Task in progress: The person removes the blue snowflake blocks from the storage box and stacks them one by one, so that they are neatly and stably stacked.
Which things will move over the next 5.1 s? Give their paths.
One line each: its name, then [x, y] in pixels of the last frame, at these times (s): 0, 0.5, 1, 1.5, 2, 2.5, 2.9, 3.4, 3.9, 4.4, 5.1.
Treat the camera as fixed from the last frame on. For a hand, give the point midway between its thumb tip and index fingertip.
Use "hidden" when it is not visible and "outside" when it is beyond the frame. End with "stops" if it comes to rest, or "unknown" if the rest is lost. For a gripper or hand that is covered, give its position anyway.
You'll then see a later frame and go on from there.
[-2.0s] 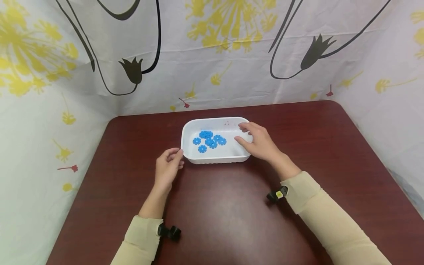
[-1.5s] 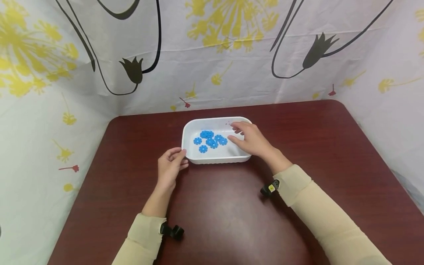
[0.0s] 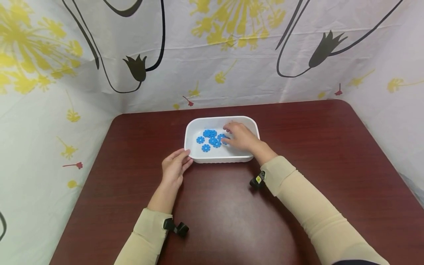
blue snowflake block: [226, 140] [226, 139] [227, 139] [225, 139] [225, 134] [230, 131] [237, 129] [244, 128] [249, 127] [255, 127] [262, 126]
right hand: [226, 135] [229, 141] [228, 139] [227, 142] [228, 136] [232, 132] [240, 131] [247, 130] [252, 128] [257, 128] [265, 128]

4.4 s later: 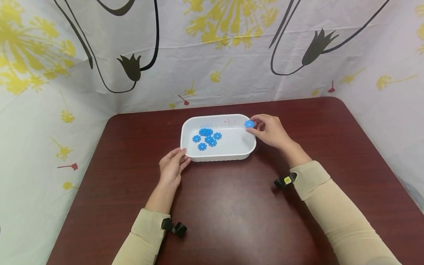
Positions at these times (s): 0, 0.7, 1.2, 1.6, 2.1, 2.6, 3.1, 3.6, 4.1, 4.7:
blue snowflake block: [250, 124] [257, 124] [261, 126] [261, 131] [262, 135] stops
right hand: [252, 126] [260, 125] [264, 127] [265, 131] [265, 136] [266, 123] [254, 116] [241, 119] [231, 124] [223, 126]

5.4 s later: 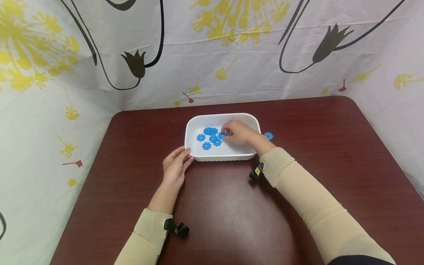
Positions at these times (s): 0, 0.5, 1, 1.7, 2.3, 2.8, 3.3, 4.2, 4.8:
blue snowflake block: [222, 135] [223, 136] [223, 137] [226, 137] [225, 133] [227, 128] [231, 124] [245, 120] [254, 118]
right hand: [226, 136] [227, 137] [227, 137] [228, 139] [228, 135] [230, 130] [233, 125] [248, 122] [257, 120]

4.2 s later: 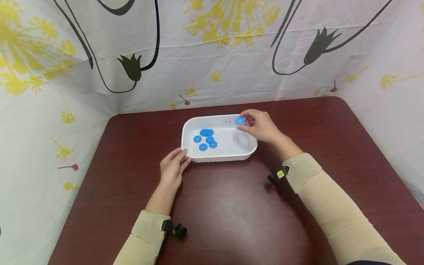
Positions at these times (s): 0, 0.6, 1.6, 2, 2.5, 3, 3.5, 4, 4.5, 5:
blue snowflake block: [240, 121] [248, 118] [262, 122] [264, 126] [265, 130] [265, 134] stops
right hand: [243, 122] [251, 120] [265, 123] [266, 126] [267, 132] [267, 135] [267, 136] [267, 133] [260, 118] [251, 116]

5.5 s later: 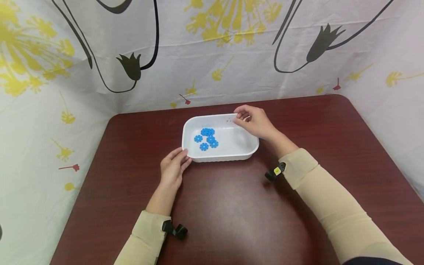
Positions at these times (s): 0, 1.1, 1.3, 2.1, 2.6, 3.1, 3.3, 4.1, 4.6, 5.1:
blue snowflake block: [214, 144] [214, 144] [214, 144] [214, 144] [219, 143] [221, 142] [221, 139] [219, 137] [221, 130] [226, 127]
right hand: [238, 117] [221, 127] [218, 129] [218, 147] [224, 145] [224, 143] [224, 141] [221, 139] [223, 132] [228, 129]

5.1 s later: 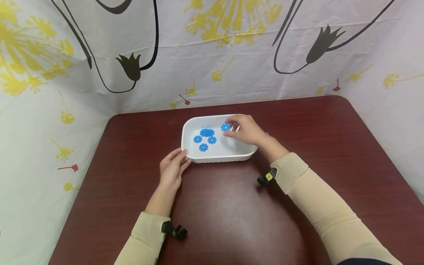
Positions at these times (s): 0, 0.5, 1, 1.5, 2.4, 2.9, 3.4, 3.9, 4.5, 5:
blue snowflake block: [226, 127] [232, 125] [240, 122] [249, 119] [263, 122] [267, 128] [265, 134] stops
right hand: [228, 129] [235, 126] [243, 123] [253, 121] [266, 123] [269, 129] [269, 135] [268, 136] [262, 120] [252, 116]

